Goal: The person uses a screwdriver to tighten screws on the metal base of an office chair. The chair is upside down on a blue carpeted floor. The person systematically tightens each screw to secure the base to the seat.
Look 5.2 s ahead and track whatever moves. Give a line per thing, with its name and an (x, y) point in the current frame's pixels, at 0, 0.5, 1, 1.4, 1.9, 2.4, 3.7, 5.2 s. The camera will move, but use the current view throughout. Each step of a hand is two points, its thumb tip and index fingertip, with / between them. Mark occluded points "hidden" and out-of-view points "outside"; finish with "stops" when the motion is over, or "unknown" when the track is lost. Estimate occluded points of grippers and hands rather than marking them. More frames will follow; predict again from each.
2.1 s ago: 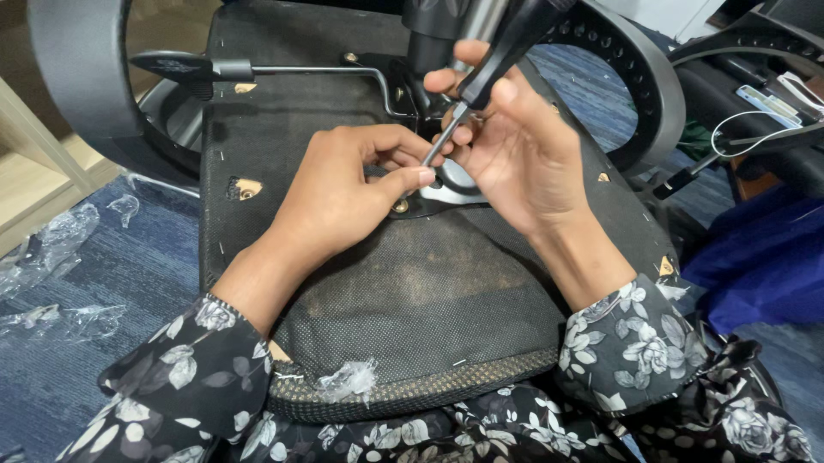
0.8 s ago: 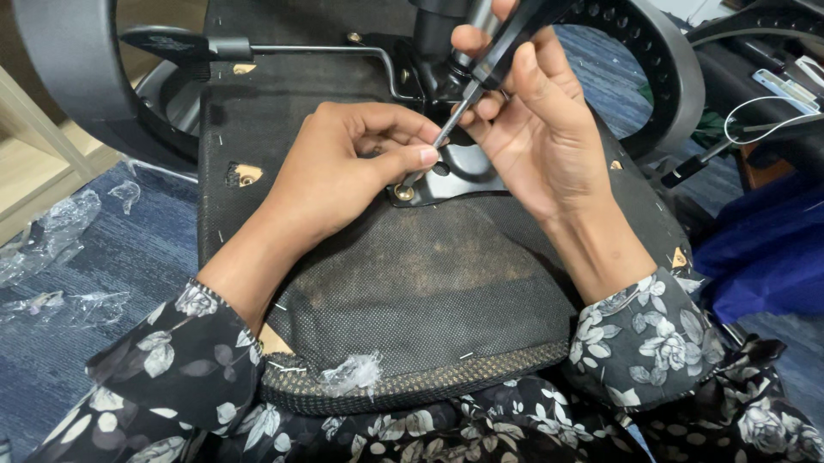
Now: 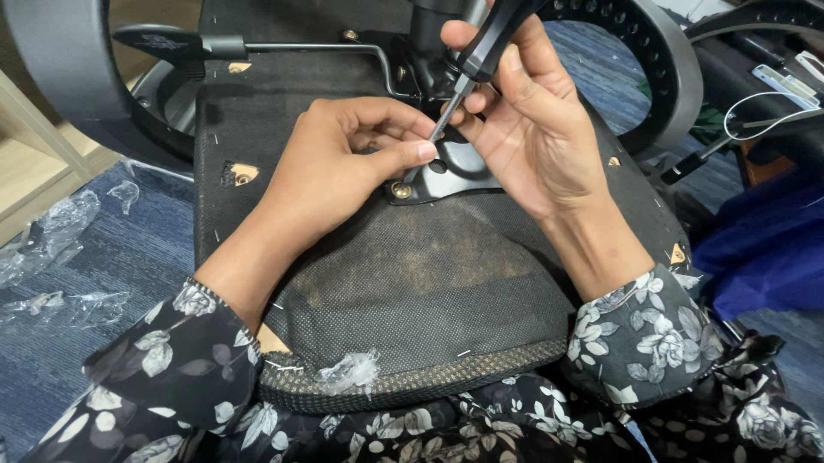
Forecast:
left hand: (429, 151)/(434, 134) (428, 147)/(433, 132) (427, 146)/(431, 133) (426, 156)/(434, 127) (423, 153)/(442, 127) (423, 165)/(438, 135) (425, 160)/(442, 138) (426, 169)/(436, 147)
right hand: (514, 61)/(503, 14) (514, 59)/(506, 10) (508, 55)/(490, 23) (516, 56)/(519, 36) (512, 58)/(491, 4) (533, 59)/(504, 8) (521, 51)/(485, 10) (510, 57)/(508, 12)

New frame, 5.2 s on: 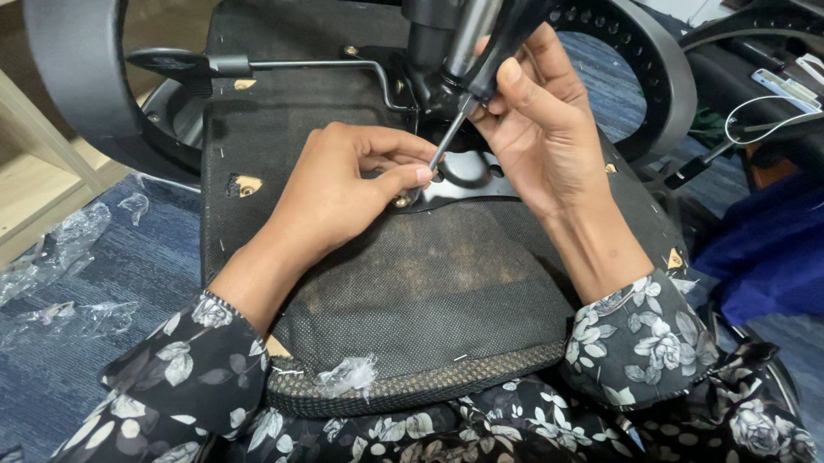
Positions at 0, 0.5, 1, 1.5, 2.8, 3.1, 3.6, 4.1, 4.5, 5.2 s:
left hand: (426, 176)/(437, 155) (415, 151)/(435, 140) (419, 163)/(431, 144) (420, 172)/(432, 148) stops
right hand: (507, 68)/(504, 25) (507, 72)/(502, 34) (520, 64)/(515, 18) (515, 61)/(479, 22) (496, 69)/(497, 33) (511, 68)/(485, 15) (513, 85)/(489, 26) (496, 75)/(497, 43) (509, 77)/(487, 11) (511, 89)/(477, 19)

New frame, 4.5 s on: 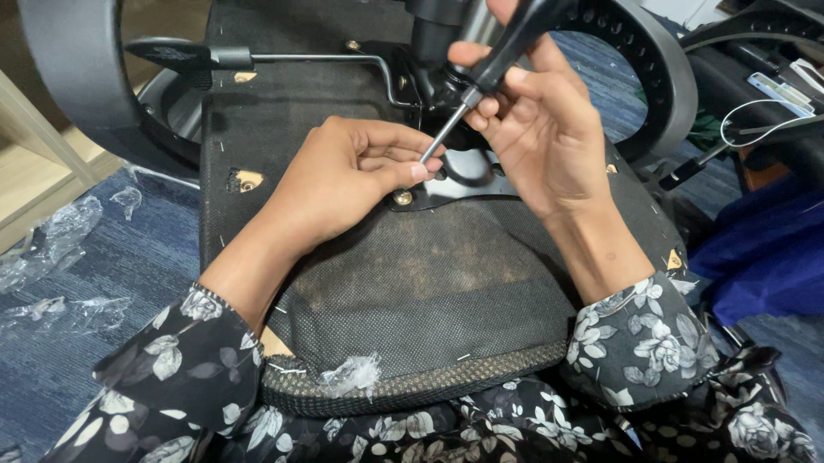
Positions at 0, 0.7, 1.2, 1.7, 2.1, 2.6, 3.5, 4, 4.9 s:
black-handled screwdriver: (488, 73) (499, 69) (505, 73) (494, 73) stops
right hand: (517, 74)/(496, 6) (519, 86)/(485, 15) (503, 81)/(492, 24) (503, 83)/(502, 25) (506, 82)/(504, 26) (505, 74)/(499, 46) (518, 69)/(493, 28) (523, 64)/(522, 31) (522, 78)/(484, 30)

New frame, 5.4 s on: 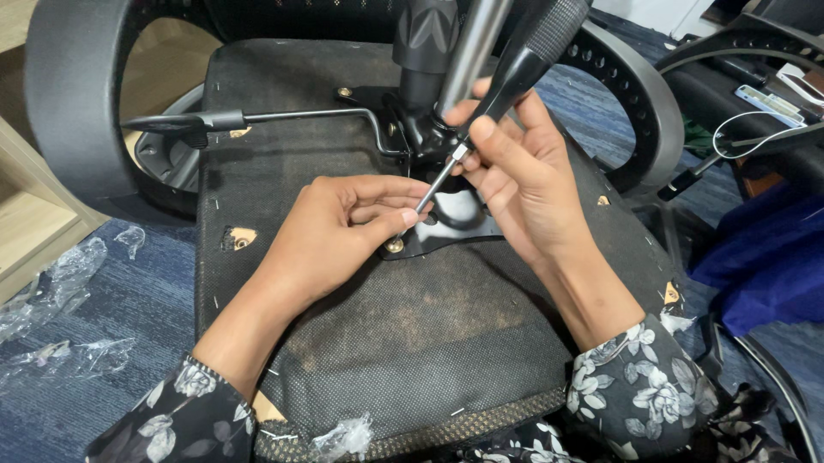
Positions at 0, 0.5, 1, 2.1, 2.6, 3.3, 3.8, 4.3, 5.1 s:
black-handled screwdriver: (476, 125) (466, 120) (479, 128) (468, 122) (470, 125) (466, 123) (465, 130) (453, 122) (488, 135)
right hand: (481, 122)/(475, 80) (487, 123)/(464, 71) (492, 110)/(481, 96) (492, 125)/(468, 69) (477, 121)/(456, 90) (480, 126)/(472, 83) (473, 137)/(480, 85) (474, 138)/(452, 79) (456, 140)/(459, 105)

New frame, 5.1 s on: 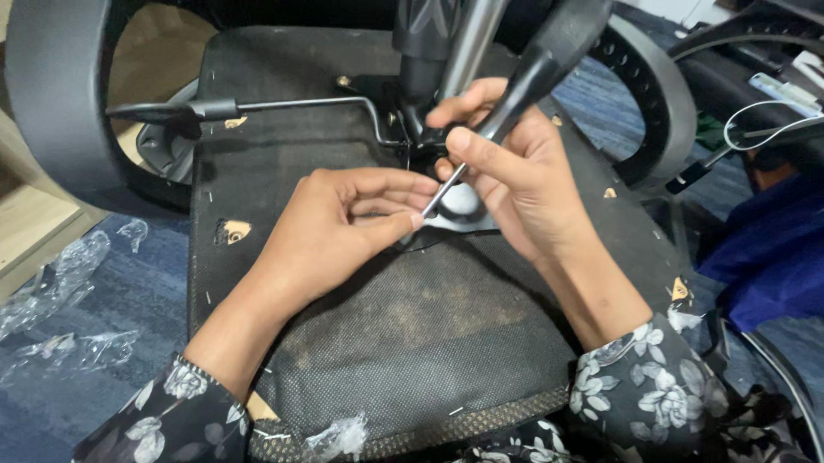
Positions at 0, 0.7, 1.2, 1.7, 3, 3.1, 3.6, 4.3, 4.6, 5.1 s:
black-handled screwdriver: (491, 129) (485, 112) (480, 115) (478, 115) (469, 113) (469, 112) (479, 122) (465, 112) (463, 112) (476, 113)
left hand: (412, 218)/(432, 186) (404, 199)/(420, 179) (408, 209)/(420, 184) (408, 207)/(418, 182) (409, 211)/(421, 184) (408, 211)/(421, 185) (408, 209)/(422, 187) (406, 206)/(419, 183) (405, 206)/(419, 186) (411, 215)/(422, 192)
right hand: (458, 134)/(461, 98) (506, 96)/(489, 77) (503, 100)/(487, 76) (514, 98)/(476, 63) (489, 109)/(462, 70) (493, 109)/(465, 75) (487, 108)/(464, 87) (485, 116)/(458, 59) (477, 115)/(472, 58) (472, 112)/(459, 85)

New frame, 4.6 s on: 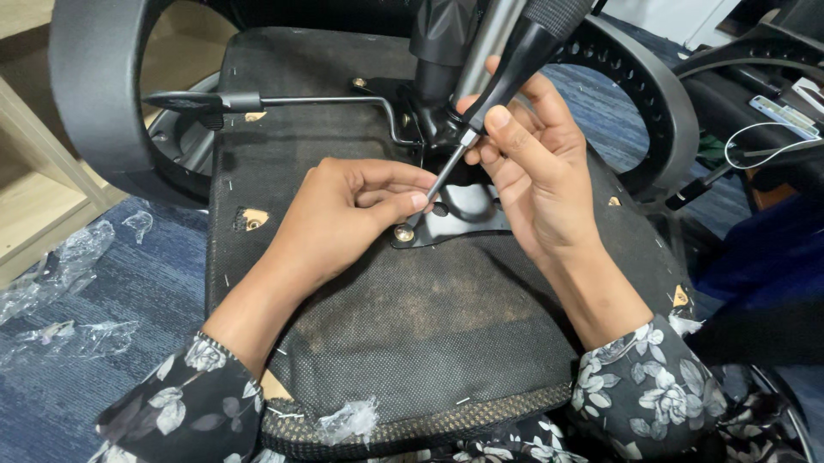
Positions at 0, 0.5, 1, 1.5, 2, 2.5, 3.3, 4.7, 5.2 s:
black-handled screwdriver: (483, 113) (495, 115) (505, 119) (488, 116) (486, 122) (504, 114) (542, 144) (580, 154) (598, 137)
black office chair: (425, 201) (425, 201) (425, 201) (425, 201) (425, 201) (425, 201) (430, 206) (412, 210) (411, 214)
left hand: (421, 200)/(435, 182) (426, 209)/(437, 188) (425, 205)/(438, 187) (428, 212)/(437, 191) (425, 207)/(432, 186) (385, 158)/(398, 152) (363, 182)/(374, 182) (328, 193)/(328, 181) (320, 189)/(318, 179)
right hand: (498, 115)/(495, 62) (492, 112)/(481, 87) (513, 126)/(470, 81) (481, 122)/(477, 100) (499, 115)/(465, 95) (518, 101)/(487, 87) (565, 127)/(525, 129) (605, 131)/(558, 137) (631, 108)/(580, 126)

